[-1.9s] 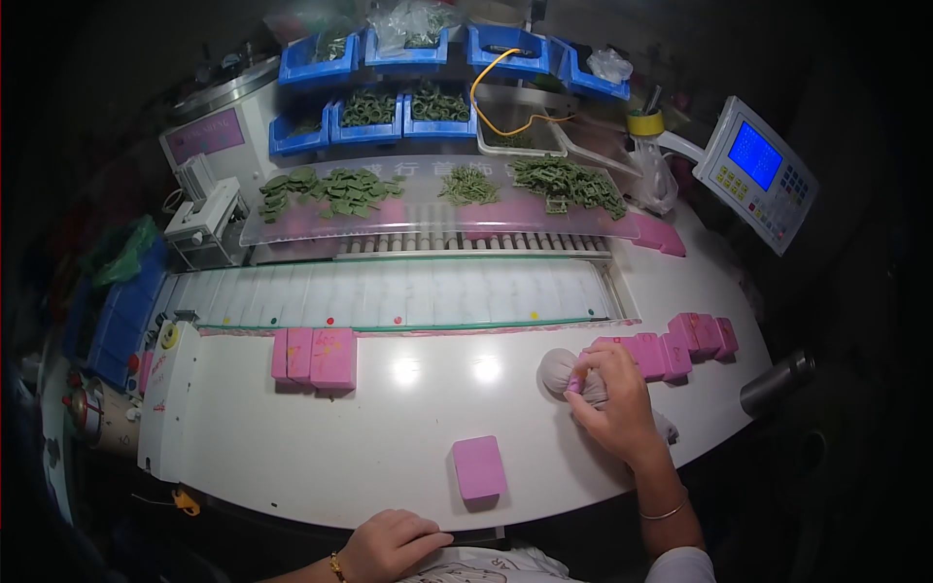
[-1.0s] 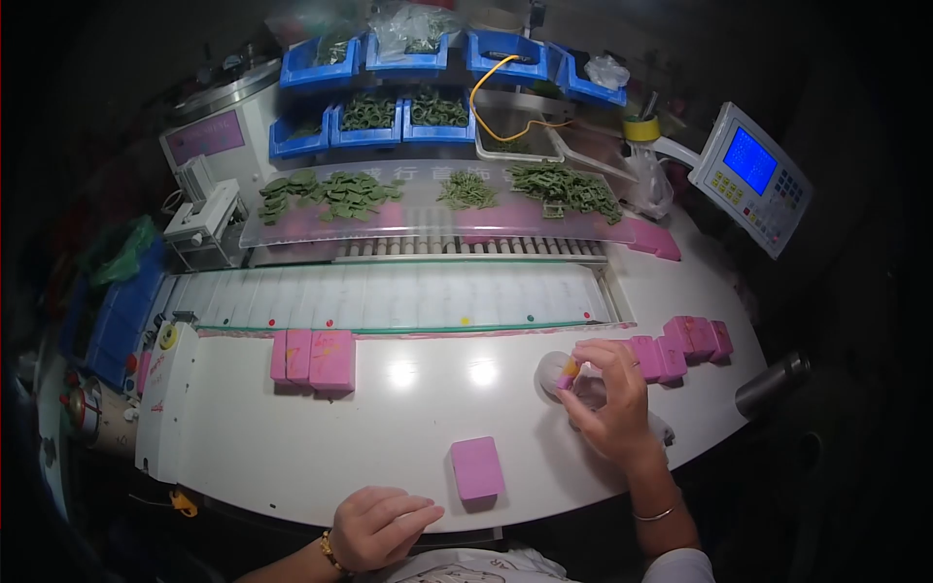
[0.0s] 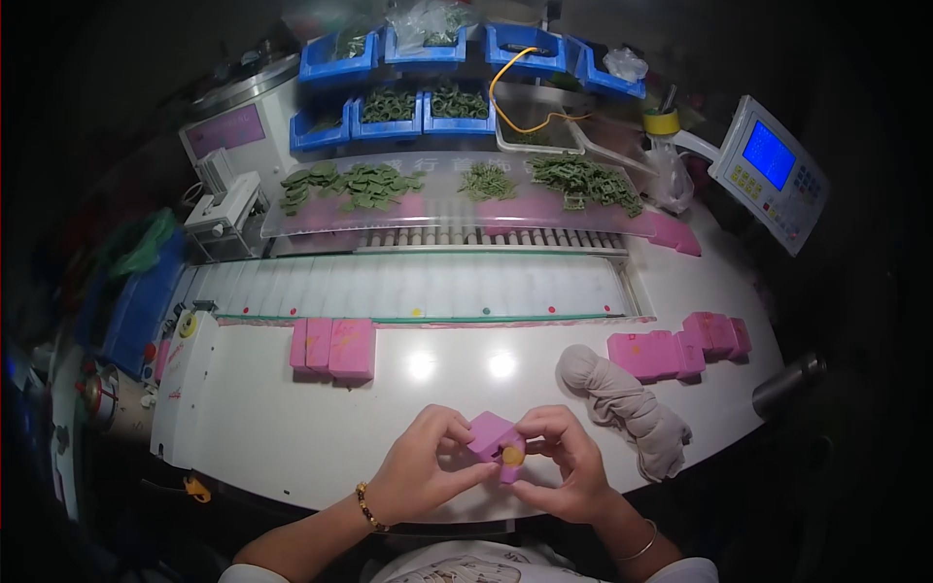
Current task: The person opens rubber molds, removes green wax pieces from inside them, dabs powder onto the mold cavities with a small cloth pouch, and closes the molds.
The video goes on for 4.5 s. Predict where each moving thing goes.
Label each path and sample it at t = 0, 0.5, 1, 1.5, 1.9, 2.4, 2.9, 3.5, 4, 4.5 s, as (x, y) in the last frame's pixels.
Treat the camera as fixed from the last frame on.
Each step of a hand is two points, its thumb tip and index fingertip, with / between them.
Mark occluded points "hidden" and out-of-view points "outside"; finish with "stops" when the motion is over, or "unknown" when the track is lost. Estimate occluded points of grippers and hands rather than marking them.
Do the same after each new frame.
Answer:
pink rubber mold: (490, 434) (474, 420) (483, 428) (468, 427) (461, 421) (470, 427) (477, 423) (479, 421) (472, 417) (468, 419)
small pink and yellow mold insert: (512, 458) (496, 457) (531, 428) (520, 432) (511, 435) (501, 438) (499, 432) (500, 429) hidden hidden
left hand: (487, 470)/(469, 438) (454, 426)/(460, 409) (496, 468)/(470, 426) (492, 467)/(476, 397) (487, 466)/(475, 395) (494, 469)/(477, 400) (493, 463)/(480, 414) (496, 462)/(483, 422) (481, 452)/(475, 410) (465, 437)/(453, 395)
right hand: (509, 482)/(522, 424) (490, 478)/(507, 428) (512, 458)/(540, 406) (498, 442)/(474, 424) (491, 448)/(471, 448) (514, 472)/(503, 413) (459, 450)/(501, 400) (460, 445)/(506, 400) (468, 447)/(489, 388) (492, 447)/(496, 414)

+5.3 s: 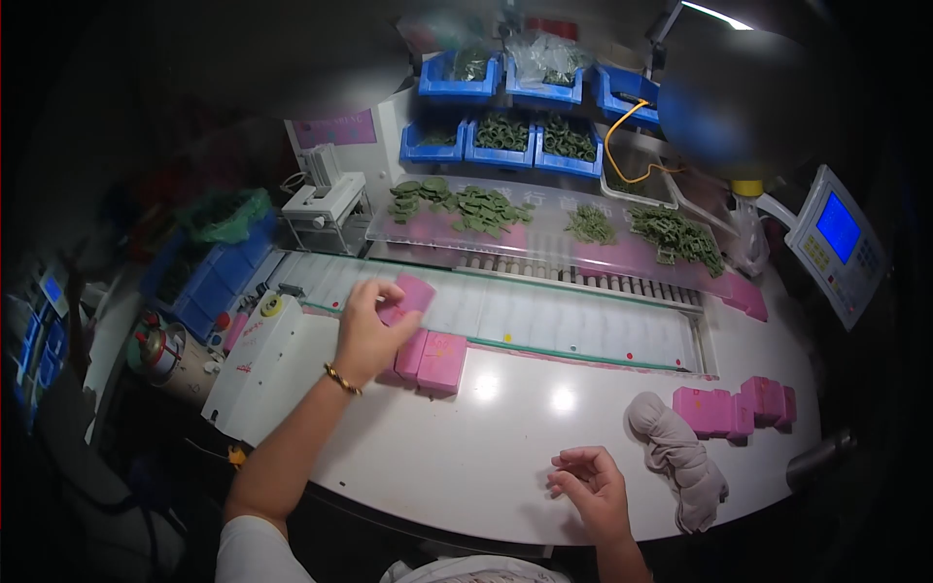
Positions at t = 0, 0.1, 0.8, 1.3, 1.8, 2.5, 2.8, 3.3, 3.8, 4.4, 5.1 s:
pink rubber mold: (408, 299) (385, 286) (363, 269) (363, 269) (363, 269) (363, 269) (363, 269) (363, 269) (363, 269) hidden hidden
pink rubber mold: (442, 363) (442, 363) (442, 362) (547, 456) (541, 467) (542, 463) (544, 465) (547, 456) (541, 466) (542, 468) (537, 443)
small pink and yellow mold insert: hidden hidden hidden hidden hidden (543, 488) (544, 488) hidden hidden (535, 482) (533, 463)
green wax ring: hidden hidden hidden hidden hidden (544, 488) (544, 489) (544, 468) (539, 480) (536, 482) (535, 463)
left hand: (417, 319)/(399, 299) (396, 301)/(379, 286) (435, 375)/(435, 319) (539, 472)/(540, 433) (520, 482)/(544, 450) (514, 424)/(537, 421) (528, 433)/(534, 410) (530, 448)/(527, 416) (533, 450)/(538, 424) (530, 454)/(535, 430) (517, 429)/(540, 412)
right hand: (556, 478)/(564, 456) (553, 481)/(561, 462) (551, 482)/(558, 468) (560, 478)/(577, 449) (562, 490)/(551, 463) (553, 530)/(549, 518) (539, 527)/(550, 515) (561, 444)/(568, 419) (559, 446)/(563, 435) (577, 442)/(582, 430) (511, 497)/(547, 436)

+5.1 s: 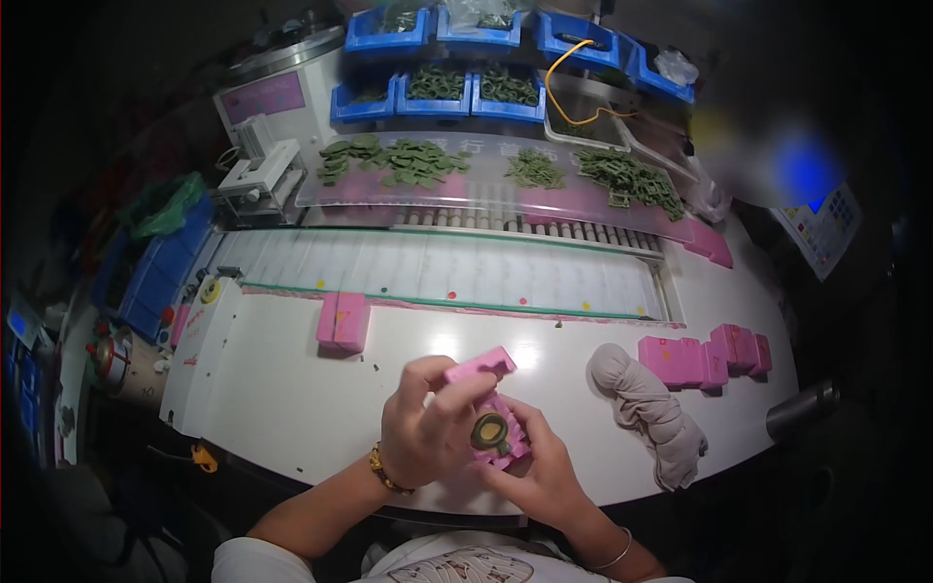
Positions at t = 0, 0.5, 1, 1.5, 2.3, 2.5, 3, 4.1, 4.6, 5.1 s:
pink rubber mold: (490, 408) (500, 383) (527, 376) (555, 435) (506, 456) (502, 462) (513, 466) (530, 457) (534, 457) (542, 415)
small pink and yellow mold insert: (488, 431) (535, 399) (567, 384) (545, 402) (509, 431) (505, 437) (504, 458) (531, 432) (517, 423) (470, 383)
green wax ring: (490, 431) (537, 399) (568, 384) (552, 415) (512, 431) (508, 437) (507, 458) (538, 432) (529, 433) (481, 378)
left hand: (465, 395)/(486, 375) (442, 381)/(435, 352) (476, 409)/(440, 403) (526, 431)/(507, 401) (501, 386)/(504, 373) (501, 389)/(506, 384) (510, 395)/(526, 402) (501, 433)/(517, 400) (493, 431)/(500, 408) (453, 377)/(458, 358)
right hand: (471, 469)/(502, 399) (546, 419)/(553, 377) (582, 398)/(592, 357) (573, 398)/(573, 349) (481, 461)/(480, 424) (476, 465)/(482, 429) (492, 479)/(504, 442) (506, 465)/(521, 425) (509, 469)/(524, 426) (547, 423)/(571, 418)

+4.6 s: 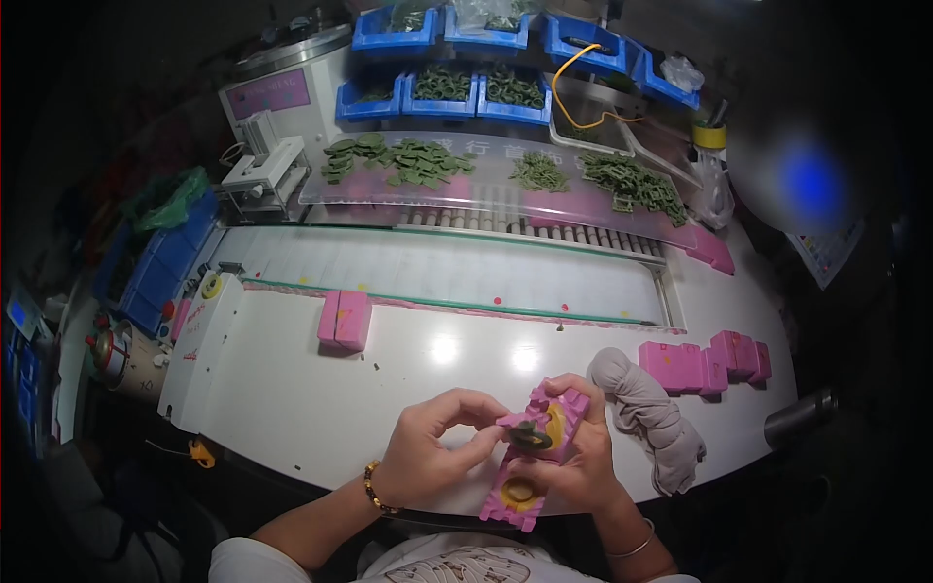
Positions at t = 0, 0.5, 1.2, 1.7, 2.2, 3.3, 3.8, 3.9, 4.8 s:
pink rubber mold: (534, 459) (542, 417) (540, 406) (540, 406) (540, 406) (534, 428) (528, 424) (526, 424) (515, 437)
small pink and yellow mold insert: (518, 426) (470, 385) (498, 399) (454, 434) hidden (386, 353) (485, 387) (478, 378) (476, 364)
green wax ring: (529, 436) (483, 380) (508, 410) (532, 401) (503, 415) hidden hidden hidden hidden
left hand: (493, 433)/(501, 409) (455, 378)/(459, 359) (470, 398)/(478, 379) (452, 387)/(477, 404) (486, 420)/(496, 417) (390, 349)/(395, 323) (494, 404)/(495, 369) (486, 393)/(487, 358) (502, 509)/(504, 393)
right hand: (508, 471)/(524, 429) (547, 426)/(571, 421) (520, 420)/(527, 403) (541, 423)/(545, 414) (527, 443)/(520, 438) (548, 455)/(556, 391) (509, 460)/(541, 404) (509, 461)/(540, 406) (520, 516)/(514, 506)

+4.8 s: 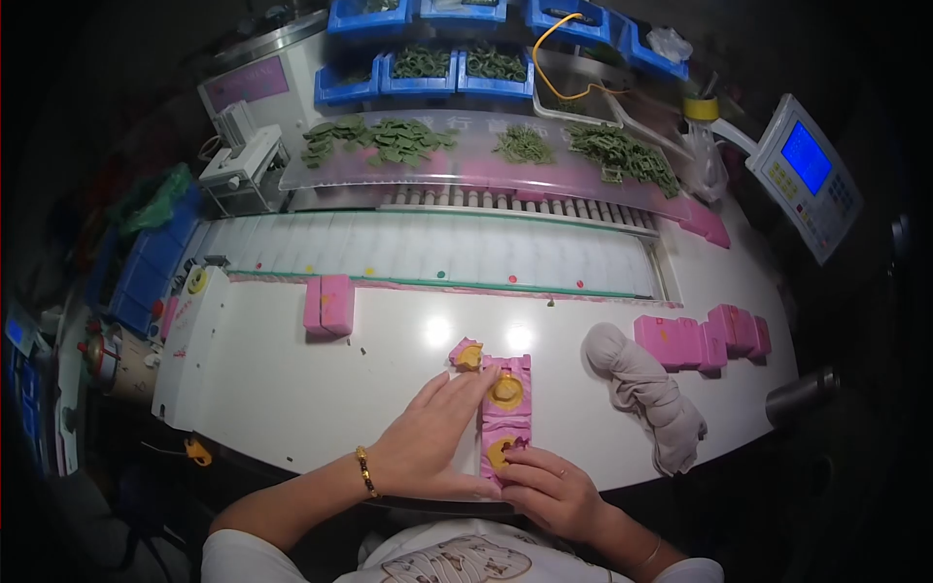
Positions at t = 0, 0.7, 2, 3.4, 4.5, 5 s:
pink rubber mold: (506, 420) (505, 404) (499, 392) (500, 402) hidden (503, 400)
small pink and yellow mold insert: (466, 354) (466, 354) (466, 354) (583, 345) (521, 430) (519, 430)
grey cloth powder pouch: (646, 391) (646, 391) (582, 440) (631, 400) stops
left hand: (497, 495)/(493, 373) (501, 470)/(491, 350) (502, 463)/(484, 342) (501, 471)/(491, 365) unknown
right hand: (517, 500)/(510, 491) (569, 444)/(567, 418) (553, 459)/(517, 430) (602, 349)/(603, 338) (534, 429)/(541, 416) (535, 429)/(538, 415)

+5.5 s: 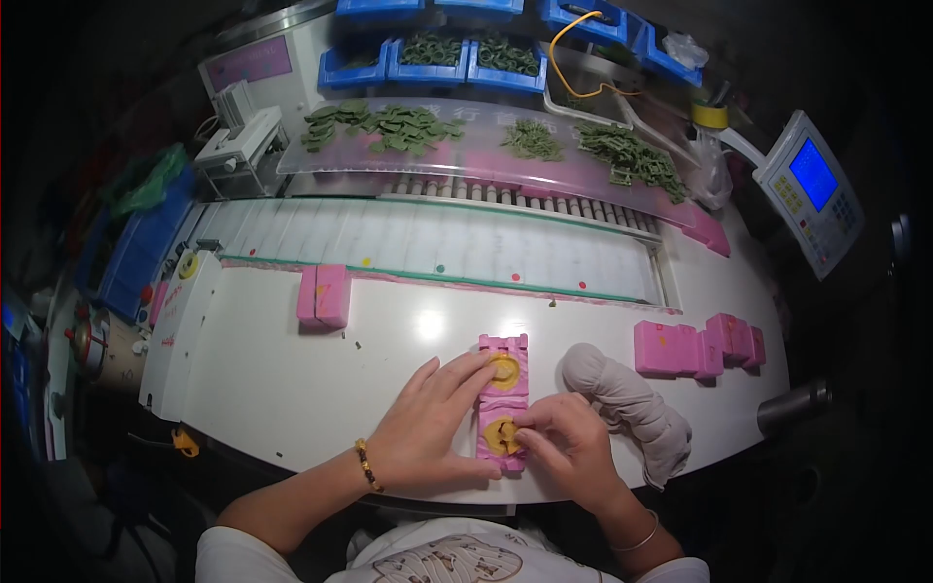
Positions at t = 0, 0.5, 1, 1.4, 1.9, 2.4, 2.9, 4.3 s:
small pink and yellow mold insert: (510, 434) (508, 434) (504, 433) (509, 439) (507, 439) (508, 439) (513, 437) (538, 404)
left hand: (496, 473)/(490, 365) (496, 473)/(491, 365) (495, 472)/(491, 365) (495, 471)/(493, 368) (496, 474)/(494, 367) (497, 476)/(496, 368) (502, 474)/(495, 360) (516, 463)/(514, 441)
right hand: (522, 437)/(523, 422) (516, 457)/(513, 425) (522, 462)/(506, 431) (526, 481)/(520, 449) (530, 468)/(517, 443) (531, 472)/(513, 449) (544, 441)/(555, 407) (514, 413)/(560, 365)

